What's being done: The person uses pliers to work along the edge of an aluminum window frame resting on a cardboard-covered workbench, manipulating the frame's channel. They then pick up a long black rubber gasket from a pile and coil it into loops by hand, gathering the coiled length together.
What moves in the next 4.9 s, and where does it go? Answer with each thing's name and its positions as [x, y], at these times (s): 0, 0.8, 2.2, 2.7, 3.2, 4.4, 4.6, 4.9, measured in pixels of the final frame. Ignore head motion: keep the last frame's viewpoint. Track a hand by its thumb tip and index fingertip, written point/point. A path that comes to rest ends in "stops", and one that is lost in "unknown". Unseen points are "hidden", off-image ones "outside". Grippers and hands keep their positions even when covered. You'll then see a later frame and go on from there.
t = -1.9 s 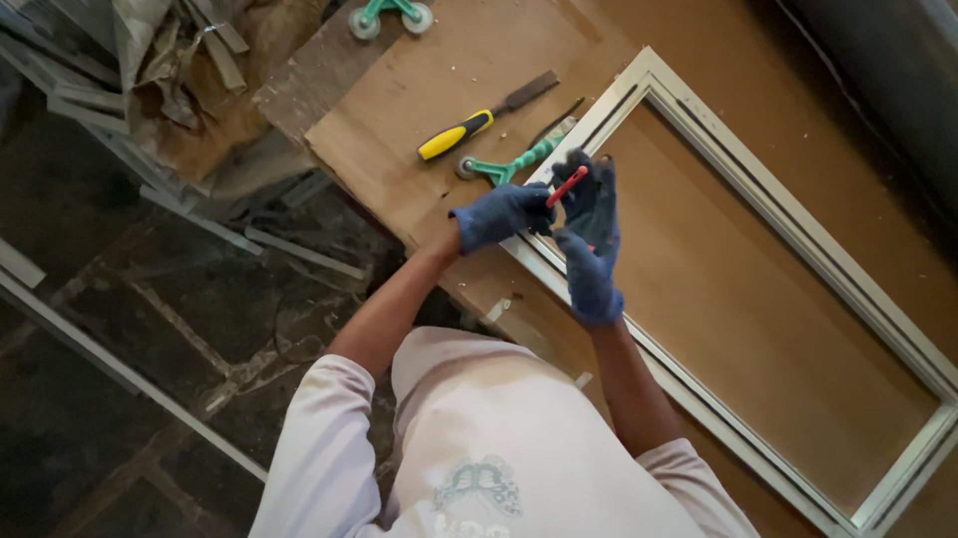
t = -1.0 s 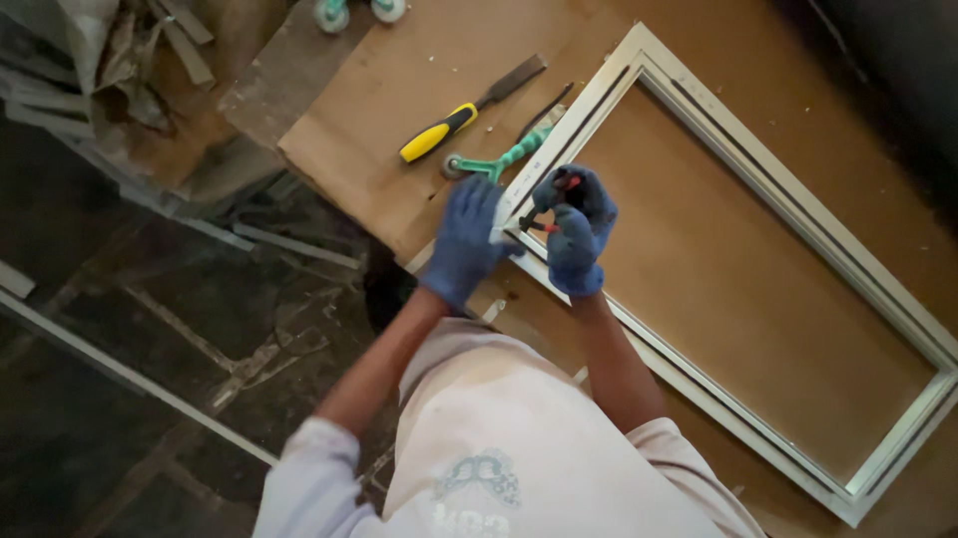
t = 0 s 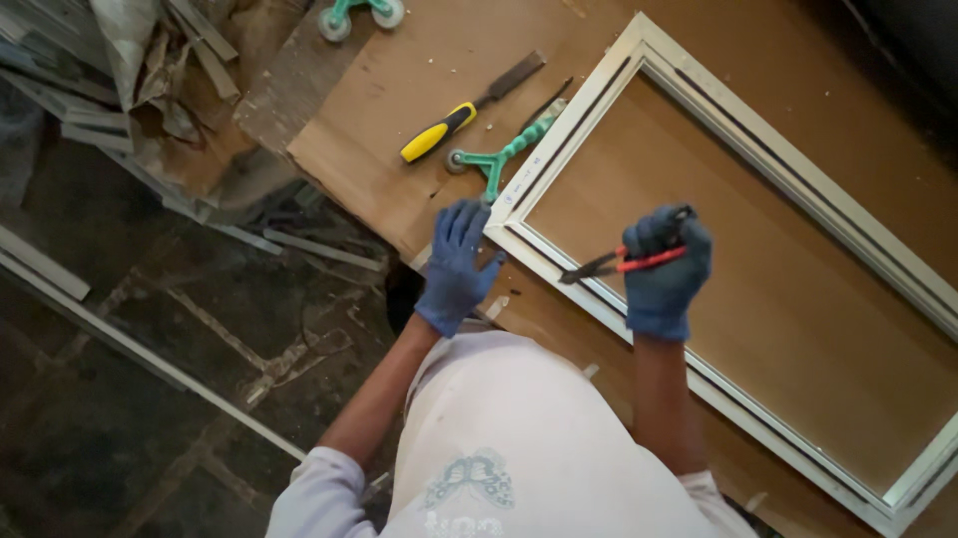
red-handled pliers: [623, 260] [666, 334] outside outside outside outside outside outside
left hand: [503, 255]/[487, 212] [491, 274]/[484, 250] outside outside outside outside outside outside
right hand: [691, 224]/[679, 236] [774, 318]/[765, 316] outside outside outside outside outside outside

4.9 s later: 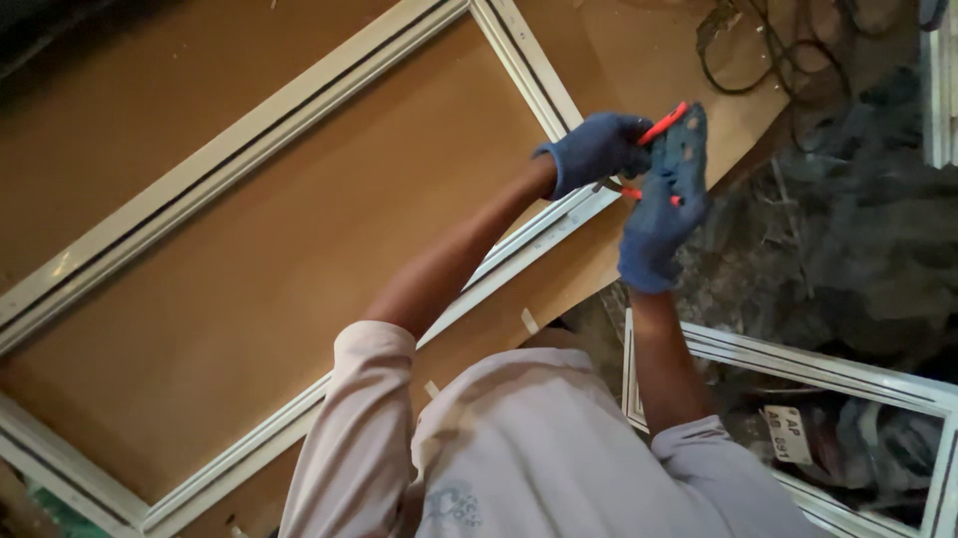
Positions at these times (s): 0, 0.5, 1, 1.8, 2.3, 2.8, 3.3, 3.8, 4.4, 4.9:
red-handled pliers: [636, 164] [633, 167] [634, 173] [639, 183] [617, 158] [860, 63] [653, 267] [660, 228] [649, 208] [608, 225]
left hand: [648, 161]/[650, 154] [636, 169]/[642, 161] [637, 178]/[644, 170] [636, 179]/[644, 170] [575, 258]/[546, 206] [571, 247]/[542, 199] [579, 263]/[561, 226] [537, 309]/[543, 306] [590, 273]/[580, 257] [555, 278]/[565, 284]
right hand: [661, 160]/[696, 114] [640, 178]/[680, 131] [638, 190]/[680, 144] [627, 186]/[655, 142] [595, 152]/[602, 153] [823, 73]/[830, 61] [661, 247]/[662, 237] [707, 187]/[704, 179] [708, 147]/[693, 153] [662, 156]/[640, 160]

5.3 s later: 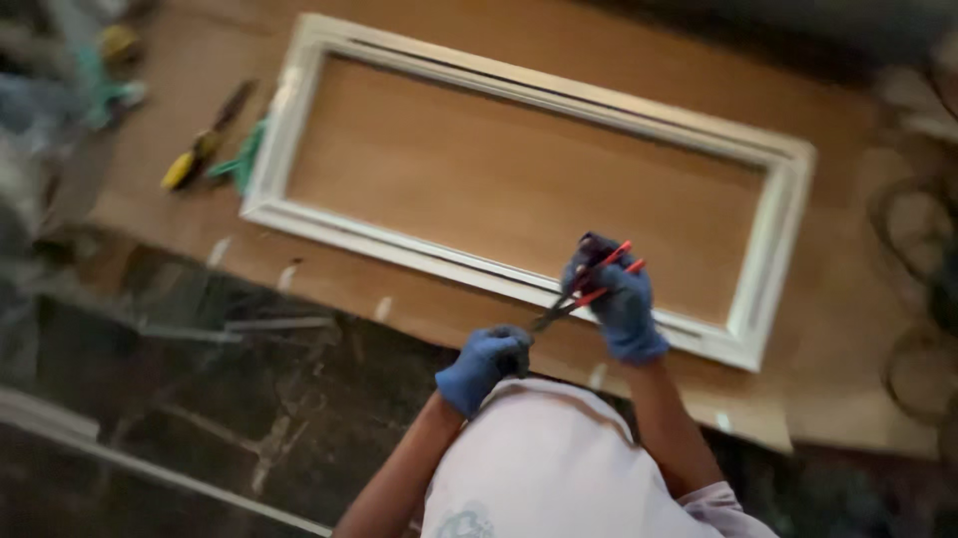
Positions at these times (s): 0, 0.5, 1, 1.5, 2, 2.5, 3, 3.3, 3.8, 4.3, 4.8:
red-handled pliers: [584, 290] [498, 54] [601, 180] [584, 372] [474, 478] [426, 503] [501, 463] [670, 500] [619, 426] [645, 428] [659, 445]
white aluminum window frame: [527, 187] [544, 178] [584, 300] [457, 420] [330, 376] [315, 421] [340, 267] [531, 293] [555, 298] [564, 201] [558, 202]
left hand: [516, 341]/[523, 343] [451, 315]/[462, 311] [509, 326]/[492, 285] [672, 495]/[707, 471] [590, 469]/[615, 464] [448, 366]/[459, 347] [433, 456]/[435, 422] [407, 472]/[402, 448] [381, 387]/[391, 354] [457, 255]/[453, 254] [680, 439]/[689, 422]
right hand: [604, 263]/[590, 244] [473, 58]/[490, 35] [578, 199]/[603, 176] [560, 367]/[580, 365] [463, 491]/[471, 465] [418, 517]/[407, 489] [448, 501]/[468, 464] [627, 486]/[644, 438] [626, 403]/[626, 377] [643, 397]/[656, 387] [664, 404]/[666, 403]

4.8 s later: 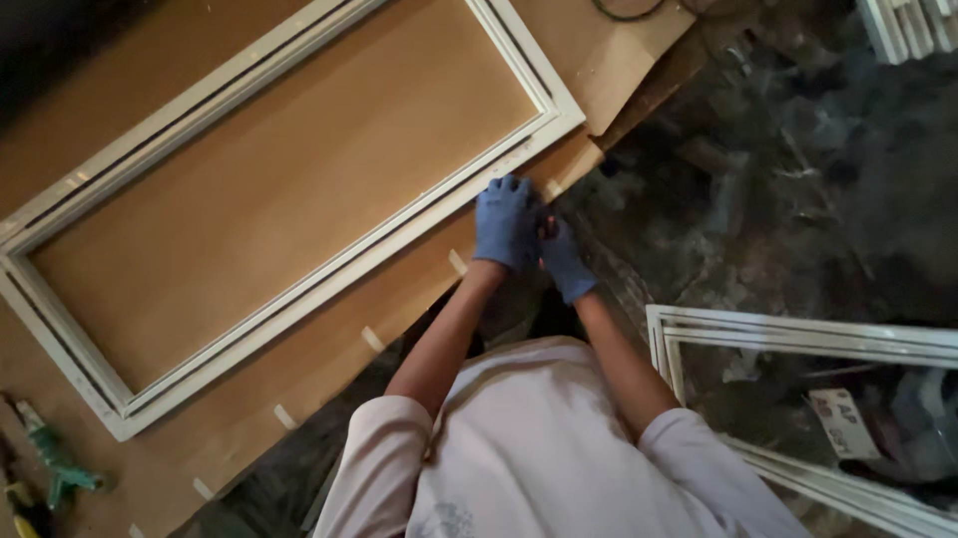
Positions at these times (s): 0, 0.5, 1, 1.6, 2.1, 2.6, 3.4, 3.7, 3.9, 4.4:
red-handled pliers: [546, 236] [584, 229] [630, 213] [623, 220] [598, 220] [602, 231] [610, 241] [609, 244] [610, 240] [588, 217]
left hand: [544, 218]/[535, 201] [539, 182]/[536, 182] [555, 185]/[542, 182] [579, 251]/[570, 246] [553, 233]/[554, 236] [548, 241]/[552, 241] [555, 251]/[562, 251] [557, 251]/[565, 253] [554, 249]/[561, 252] [545, 203]/[536, 200]
right hand: [513, 211]/[519, 206] [540, 222]/[556, 213] [589, 195]/[606, 199] [593, 225]/[593, 201] [577, 231]/[565, 217] [572, 232]/[568, 223] [579, 244]/[575, 236] [579, 251]/[578, 245] [579, 246]/[579, 240] [556, 203]/[563, 193]

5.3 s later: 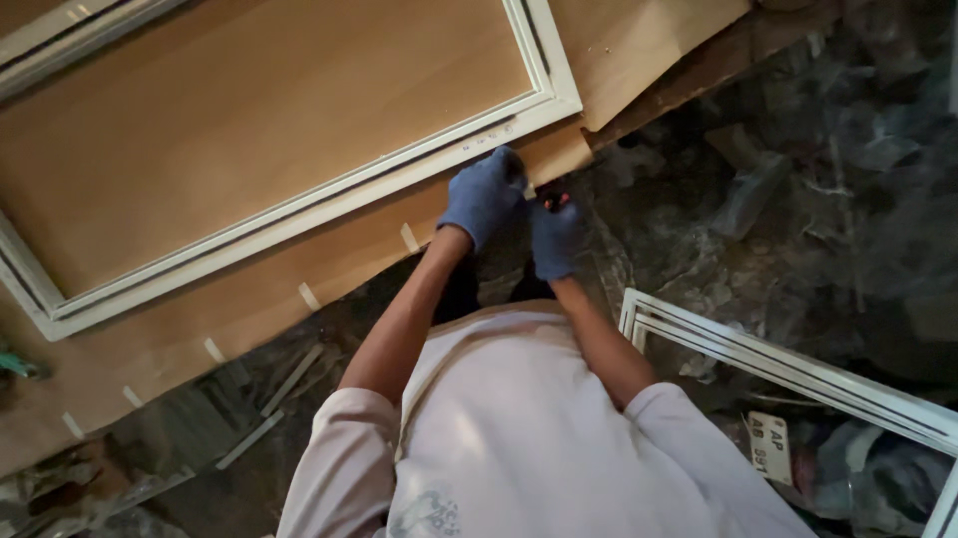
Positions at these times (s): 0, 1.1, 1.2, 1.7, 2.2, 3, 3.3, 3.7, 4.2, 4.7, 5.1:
red-handled pliers: [555, 202] [554, 205] [555, 201] [553, 194] [610, 210] [650, 223] [592, 265] [579, 205] [598, 51] [696, 36] [590, 10]
white aluminum window frame: [262, 112] [262, 112] [262, 112] [262, 112] [262, 112] [262, 112] [262, 112] [237, 92] [250, 70] stops
left hand: [526, 174]/[518, 162] [529, 178]/[521, 157] [533, 176]/[519, 155] [545, 185]/[517, 159] [510, 160]/[505, 152] [493, 187]/[478, 147] [398, 218]/[367, 199] [357, 199]/[317, 162] [584, 82]/[584, 64] [661, 51]/[660, 41] [586, 29]/[581, 28]
right hand: [539, 170]/[544, 179] [527, 173]/[539, 183] [540, 180]/[541, 179] [535, 167]/[544, 175] [582, 179]/[598, 175] [646, 166]/[628, 180] [586, 198]/[565, 207] [575, 176]/[565, 147] [585, 28]/outside [677, 35]/outside [585, 5]/outside

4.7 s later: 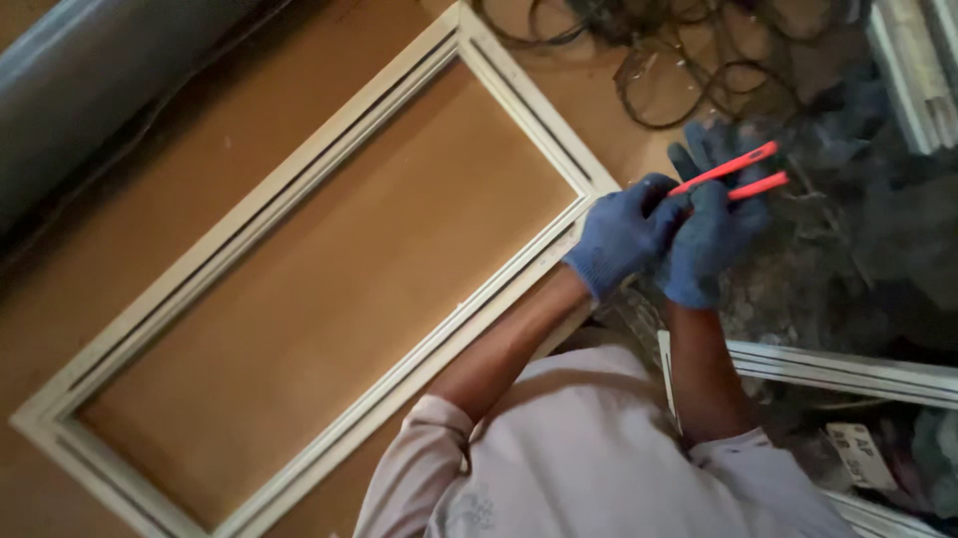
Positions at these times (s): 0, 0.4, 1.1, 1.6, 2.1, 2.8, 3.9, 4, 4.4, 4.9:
red-handled pliers: [709, 185] [623, 190] [623, 180] [626, 184] [628, 185] [633, 189] [724, 70] [801, 118] [620, 278] [525, 287]
left hand: [685, 202]/[677, 190] [616, 196]/[608, 192] [617, 179]/[617, 184] [621, 182]/[619, 184] [620, 184]/[620, 186] [621, 196]/[642, 184] [580, 252]/[557, 205] [580, 244]/[555, 197] [578, 219]/[555, 172] [415, 340]/[412, 327]
right hand: [694, 188]/[719, 143] [627, 197]/[648, 136] [634, 188]/[663, 141] [633, 186]/[666, 147] [631, 194]/[676, 151] [625, 174]/[642, 145] [689, 107]/[685, 102] [722, 145]/[718, 140] [606, 266]/[605, 249] [539, 238]/[536, 212]

